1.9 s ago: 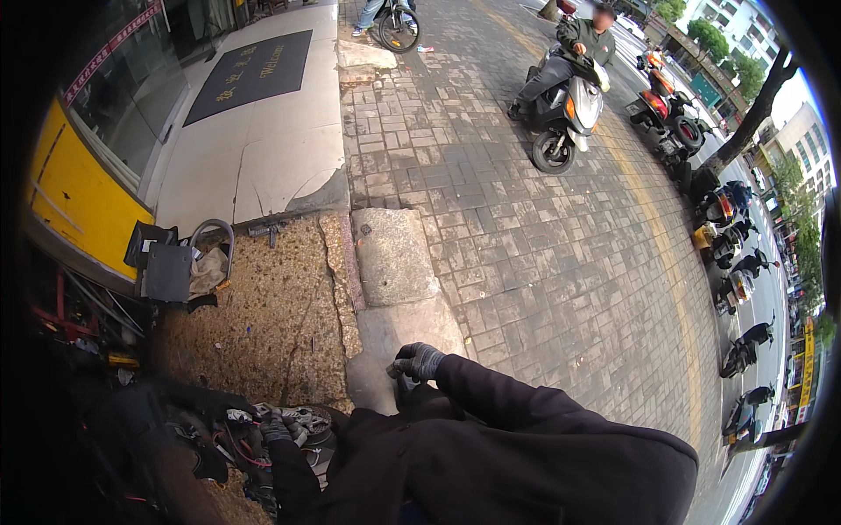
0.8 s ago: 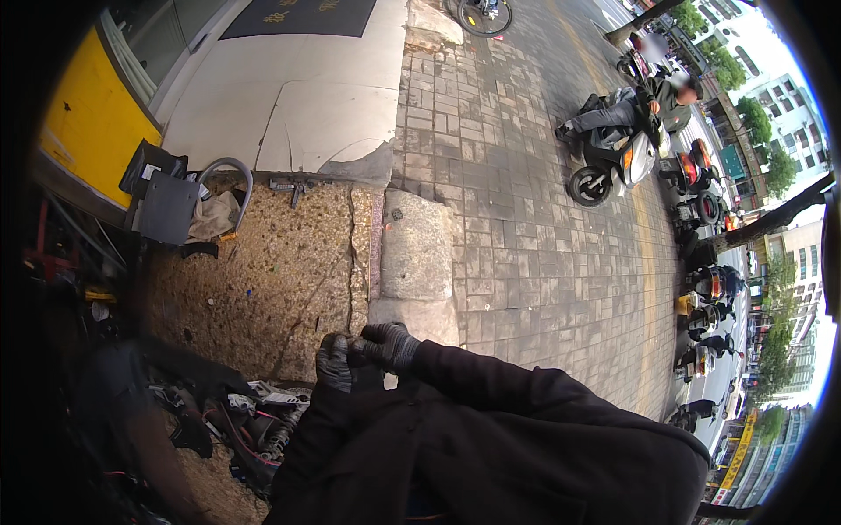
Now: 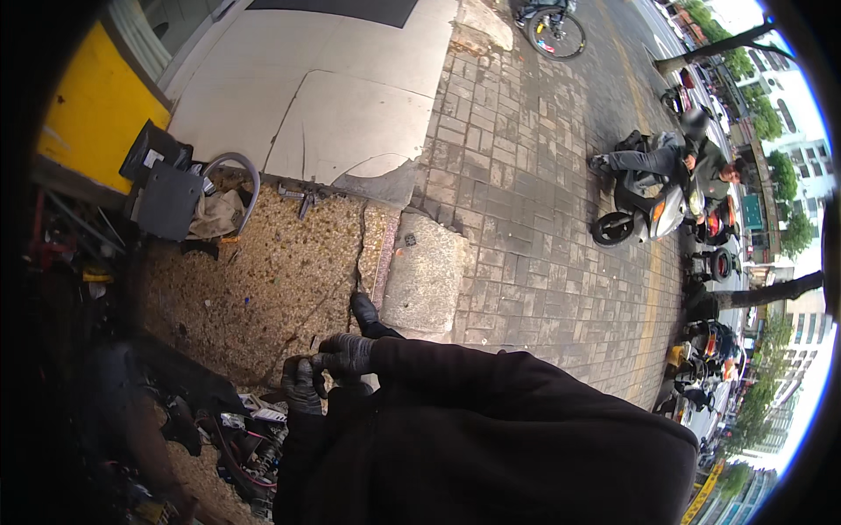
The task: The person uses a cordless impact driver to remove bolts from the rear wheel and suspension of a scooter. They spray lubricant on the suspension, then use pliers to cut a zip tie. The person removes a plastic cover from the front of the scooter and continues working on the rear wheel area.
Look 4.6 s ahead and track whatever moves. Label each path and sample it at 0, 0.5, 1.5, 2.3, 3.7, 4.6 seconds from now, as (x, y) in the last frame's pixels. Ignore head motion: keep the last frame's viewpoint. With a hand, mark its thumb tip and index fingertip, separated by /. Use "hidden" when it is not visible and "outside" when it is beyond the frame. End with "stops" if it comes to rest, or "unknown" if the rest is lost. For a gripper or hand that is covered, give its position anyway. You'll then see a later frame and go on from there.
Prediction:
silver metal socket: (315, 361) (303, 384) (292, 405) hidden hidden hidden
left hand: (302, 361)/(310, 363) (307, 374)/(312, 366) (316, 411)/(316, 408) (331, 429)/(334, 429) stops
right hand: (313, 363)/(322, 367) (310, 379)/(315, 375) (292, 407)/(295, 400) (282, 415)/(291, 412) stops

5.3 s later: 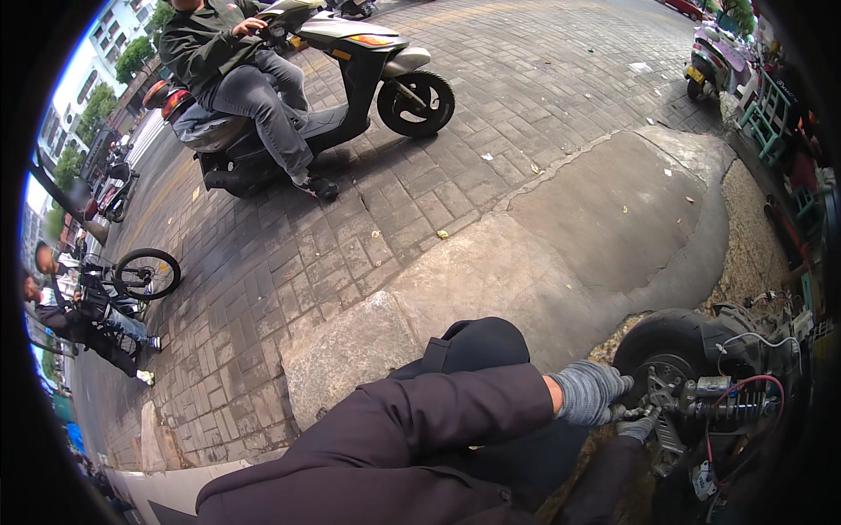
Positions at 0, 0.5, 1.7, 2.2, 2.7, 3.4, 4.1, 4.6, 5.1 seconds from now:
silver metal socket: (639, 412) (648, 412) hidden hidden hidden hidden hidden (529, 477) hidden
left hand: (617, 408)/(618, 390) (617, 409)/(618, 391) (617, 393)/(619, 376) (601, 404)/(616, 384) (595, 406)/(617, 381) (600, 407)/(610, 389) (596, 397)/(608, 378) (581, 395)/(596, 378) (601, 411)/(604, 389)
right hand: (661, 406)/(651, 398) (655, 405)/(645, 405) (631, 382)/(614, 366) (628, 397)/(614, 371) (625, 398)/(613, 372) (617, 407)/(600, 383) (556, 467)/(558, 471) (528, 474)/(529, 480) (572, 475)/(571, 477)

